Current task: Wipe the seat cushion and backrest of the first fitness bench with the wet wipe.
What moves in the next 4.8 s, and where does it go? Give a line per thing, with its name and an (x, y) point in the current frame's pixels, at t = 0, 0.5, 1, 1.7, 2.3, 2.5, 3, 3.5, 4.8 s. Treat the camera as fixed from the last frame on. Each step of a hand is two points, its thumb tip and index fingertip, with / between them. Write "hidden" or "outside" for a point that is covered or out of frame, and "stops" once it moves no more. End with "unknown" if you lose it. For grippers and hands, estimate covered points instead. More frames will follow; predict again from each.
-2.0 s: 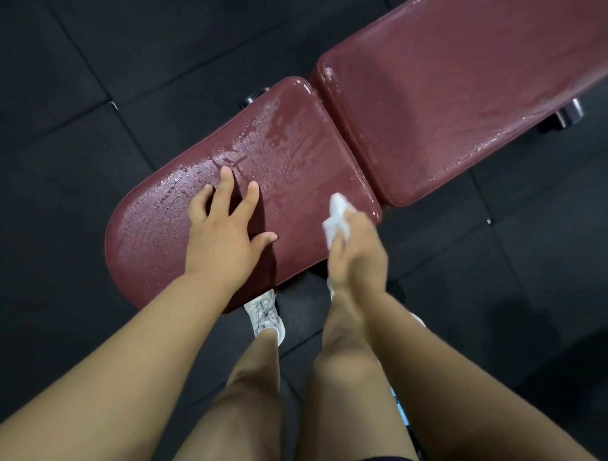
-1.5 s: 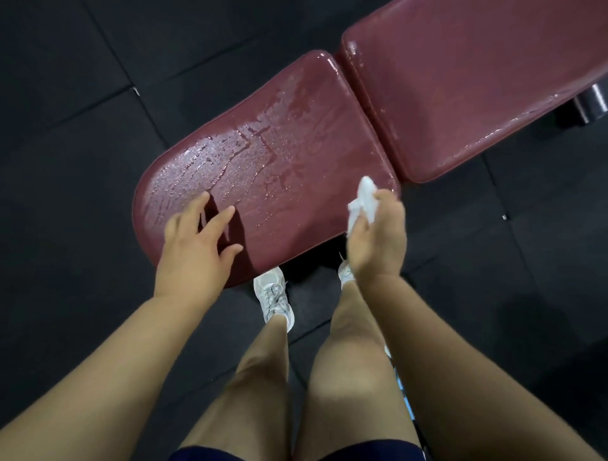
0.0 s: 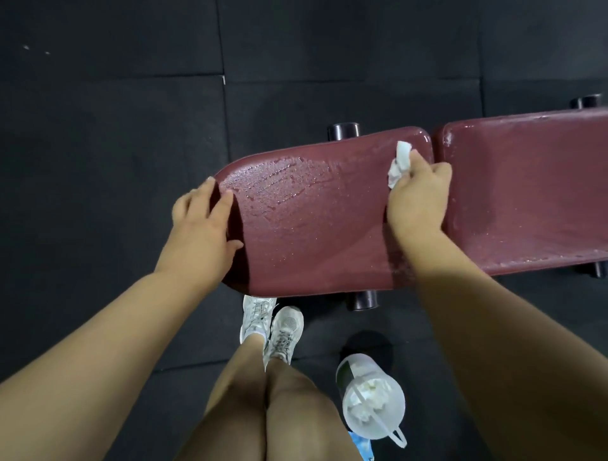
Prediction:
white wet wipe: (400, 163) (375, 136) (323, 142) (192, 237) (235, 283) (307, 250) (262, 270) hidden (314, 141)
left hand: (240, 241)/(229, 189) (233, 241)/(203, 193) (213, 237)/(200, 202) (165, 271)/(173, 263) (180, 291)/(190, 280) (193, 295)/(201, 285) (184, 299)/(187, 291) (117, 283)/(126, 274) (251, 177)/(234, 156)
right hand: (403, 167)/(409, 154) (376, 149)/(377, 130) (328, 147)/(326, 133) (205, 255)/(182, 239) (248, 294)/(223, 270) (318, 267)/(305, 233) (280, 285)/(265, 266) (184, 247)/(186, 243) (314, 136)/(319, 144)

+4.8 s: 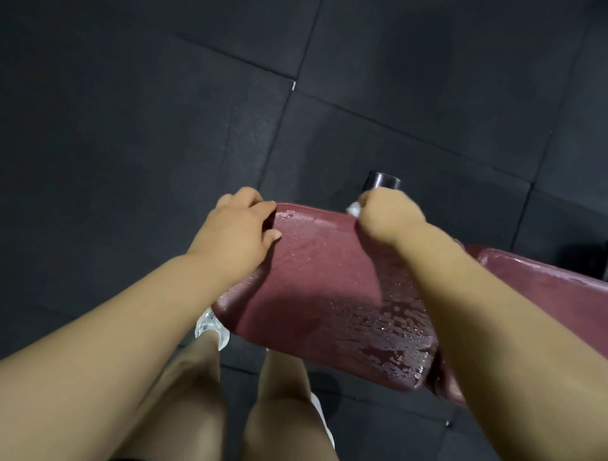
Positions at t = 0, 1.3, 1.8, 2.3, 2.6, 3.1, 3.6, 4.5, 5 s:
white wet wipe: (354, 209) (475, 270) (460, 237) (514, 250) (504, 248) (560, 262) (588, 270) (600, 275) hidden
left hand: (281, 228)/(274, 197) (375, 251)/(380, 225) (398, 242)/(390, 216) (435, 236)/(422, 216) (513, 261)/(489, 231) (532, 280)/(500, 241) (533, 278)/(503, 236) (587, 291)/(574, 258) (606, 300)/(587, 272)
right hand: (356, 206)/(358, 213) (477, 261)/(482, 277) (466, 242)/(453, 228) (525, 259)/(516, 258) (508, 240)/(505, 249) (566, 258)/(560, 261) (584, 269)/(582, 269) (605, 268)/(605, 289) outside

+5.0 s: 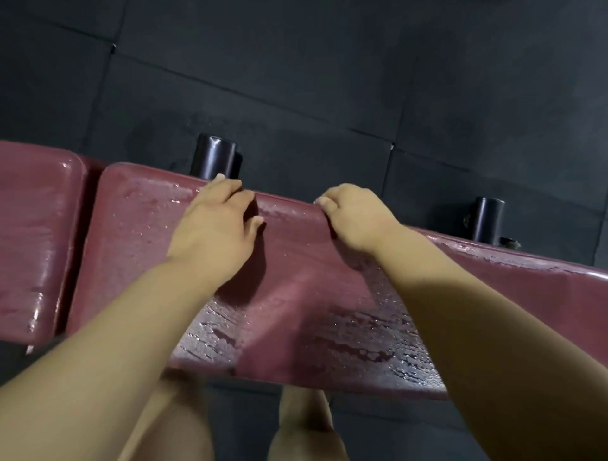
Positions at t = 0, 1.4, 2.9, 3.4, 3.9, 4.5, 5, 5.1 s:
white wet wipe: hidden (482, 241) hidden outside outside (601, 420) (603, 413) (582, 418)
left hand: (257, 213)/(247, 186) (414, 222)/(397, 219) (586, 283)/(574, 262) (575, 321)/(591, 293) (550, 357)/(565, 328) (541, 375)/(554, 340) (540, 375)/(545, 344) (528, 395)/(527, 369)
right hand: (322, 192)/(324, 205) (494, 235)/(486, 246) outside outside outside (599, 430)/outside (607, 411)/outside (581, 415)/(591, 417)

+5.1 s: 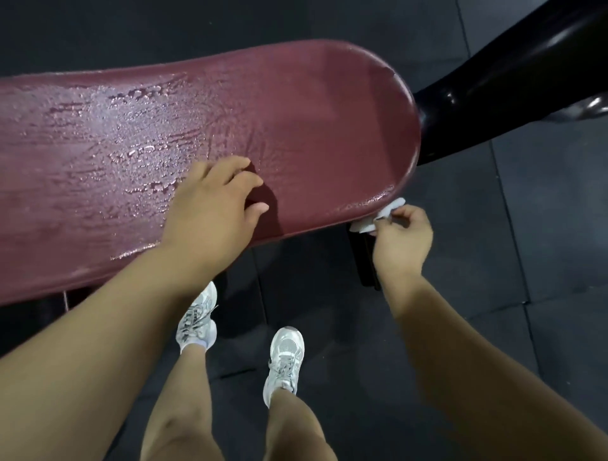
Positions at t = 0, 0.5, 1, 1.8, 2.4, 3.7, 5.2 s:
white wet wipe: (380, 215) (386, 210) (320, 236) (228, 255) (132, 281) outside outside
left hand: (260, 204)/(254, 178) (208, 244)/(213, 223) (161, 262)/(162, 238) (21, 297)/(30, 264) outside outside outside
right hand: (380, 212)/(385, 208) (394, 207)/(396, 201) (330, 233)/(331, 239) (241, 253)/(232, 251) (147, 290)/(135, 274) (4, 320)/outside outside

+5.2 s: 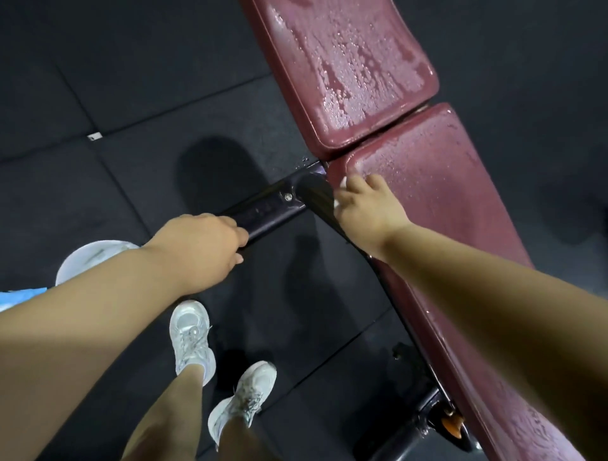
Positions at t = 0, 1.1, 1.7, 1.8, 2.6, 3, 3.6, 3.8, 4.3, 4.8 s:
white wet wipe: (341, 188) hidden hidden hidden outside outside outside outside outside outside
left hand: (247, 248)/(246, 239) (211, 136)/(207, 136) (187, 83)/(186, 89) (178, 56)/(178, 65) outside outside outside outside outside outside
right hand: (357, 215)/(354, 218) (301, 141)/(303, 145) (265, 64)/(262, 72) (281, 93)/(281, 89) outside outside outside outside outside outside

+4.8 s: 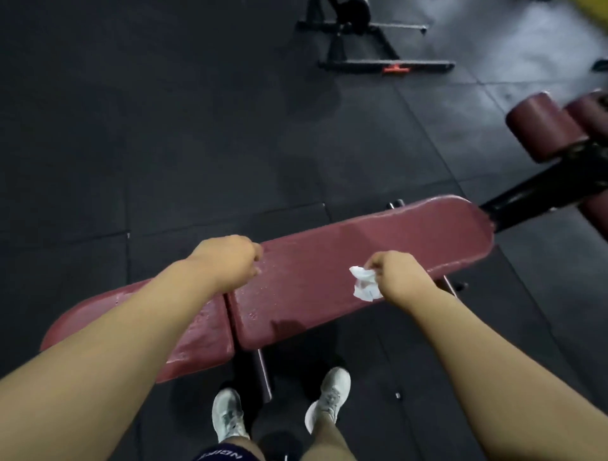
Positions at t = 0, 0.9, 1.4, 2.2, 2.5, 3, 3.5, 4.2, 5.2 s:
white wet wipe: (366, 283) outside outside outside outside outside outside outside outside
left hand: (260, 265)/(261, 257) (562, 246)/(549, 236) (598, 217)/(587, 215) outside outside outside outside outside outside
right hand: (369, 276)/(367, 271) outside outside outside outside outside outside outside outside

